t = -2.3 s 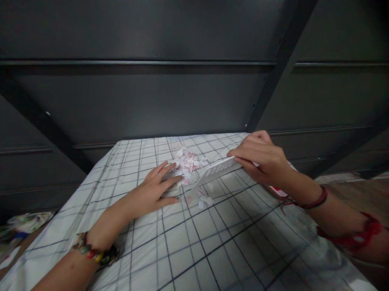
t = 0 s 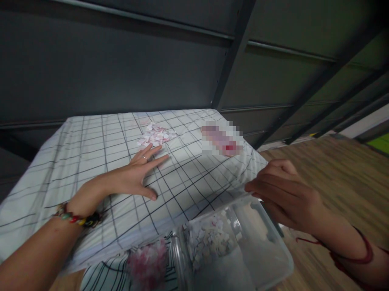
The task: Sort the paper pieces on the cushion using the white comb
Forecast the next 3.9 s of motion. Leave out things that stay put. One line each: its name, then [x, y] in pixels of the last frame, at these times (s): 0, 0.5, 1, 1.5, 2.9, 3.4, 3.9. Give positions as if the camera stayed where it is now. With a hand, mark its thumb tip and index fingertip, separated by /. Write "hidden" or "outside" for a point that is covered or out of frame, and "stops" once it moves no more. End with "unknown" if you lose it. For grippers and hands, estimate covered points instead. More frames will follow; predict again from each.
white slotted plastic comb: [234, 196] [177, 143] [169, 135] [176, 141] [182, 142] [180, 145] [181, 147]
pink paper piece: hidden hidden hidden [160, 167] [162, 168] [161, 170] [163, 178]
left hand: [155, 197]/[168, 157] [143, 171]/[139, 142] [142, 168]/[133, 145] [142, 167]/[133, 145] [144, 166]/[137, 144] stops
right hand: [256, 189]/[245, 193] [194, 132]/[191, 137] [180, 120]/[175, 125] [184, 127]/[184, 133] [189, 129]/[188, 132] [189, 130]/[189, 135] [188, 132]/[188, 137]

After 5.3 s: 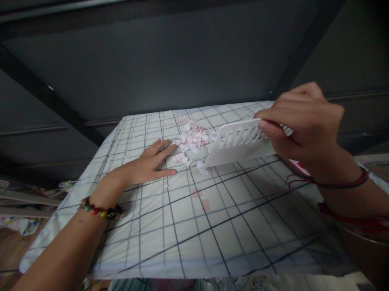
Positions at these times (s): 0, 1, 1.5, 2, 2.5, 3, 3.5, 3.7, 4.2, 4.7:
white slotted plastic comb: [240, 143] [236, 142] [233, 152] [224, 171] [263, 202] [253, 253] hidden [238, 239] [278, 191] [282, 188]
pink paper piece: [197, 194] [197, 194] [197, 194] [197, 194] [207, 215] [203, 226] hidden hidden hidden hidden
left hand: [177, 171]/[175, 147] [177, 171]/[175, 148] [177, 171]/[175, 148] [174, 177]/[172, 145] [165, 185]/[164, 145] [161, 187]/[146, 160] [138, 202]/[131, 174] [148, 197]/[141, 167] [174, 181]/[167, 152] [169, 179]/[163, 152]
right hand: [260, 123]/[255, 128] [257, 124]/[252, 129] [252, 131]/[249, 139] [246, 152]/[239, 160] [322, 211]/[293, 208] outside/[288, 260] unknown

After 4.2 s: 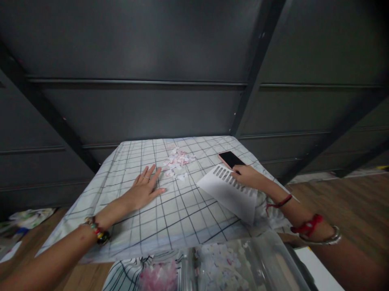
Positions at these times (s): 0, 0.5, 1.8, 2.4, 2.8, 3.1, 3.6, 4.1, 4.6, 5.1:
white slotted plastic comb: [230, 192] [226, 187] [185, 159] [191, 161] [192, 163] [192, 163] [194, 161] [189, 164] [189, 164] [193, 164]
small clump of white paper pieces: [182, 177] [182, 177] [182, 177] [181, 177] [183, 180] [184, 180] [184, 180] [183, 180] [184, 181] [187, 186]
left hand: [165, 189]/[161, 169] [161, 188]/[157, 169] [166, 183]/[163, 161] [165, 182]/[162, 162] [165, 183]/[162, 162] stops
right hand: [231, 171]/[233, 176] [227, 166]/[230, 173] [195, 150]/[191, 152] [201, 153]/[195, 154] [203, 154]/[197, 155] [202, 154]/[197, 156] [203, 154]/[199, 155] [201, 155]/[195, 158] [203, 155]/[198, 158] [203, 155]/[201, 159]

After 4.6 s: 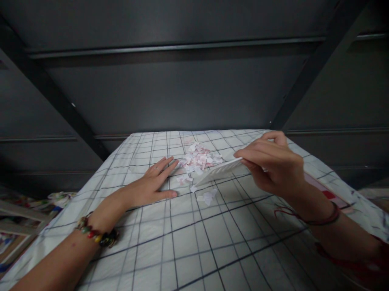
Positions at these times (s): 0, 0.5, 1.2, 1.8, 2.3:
white slotted plastic comb: [220, 172] [228, 174] [250, 187] [237, 246] [207, 273]
small clump of white paper pieces: [207, 196] [212, 207] [215, 211] [214, 230] [205, 255]
left hand: [177, 194]/[178, 162] [177, 196]/[179, 162] [175, 210]/[180, 165] [159, 221]/[169, 167] [151, 226]/[165, 170]
right hand: [249, 158]/[240, 164] [249, 158]/[246, 166] [284, 176]/[273, 178] [301, 272]/[272, 251] [274, 282]/[246, 275]

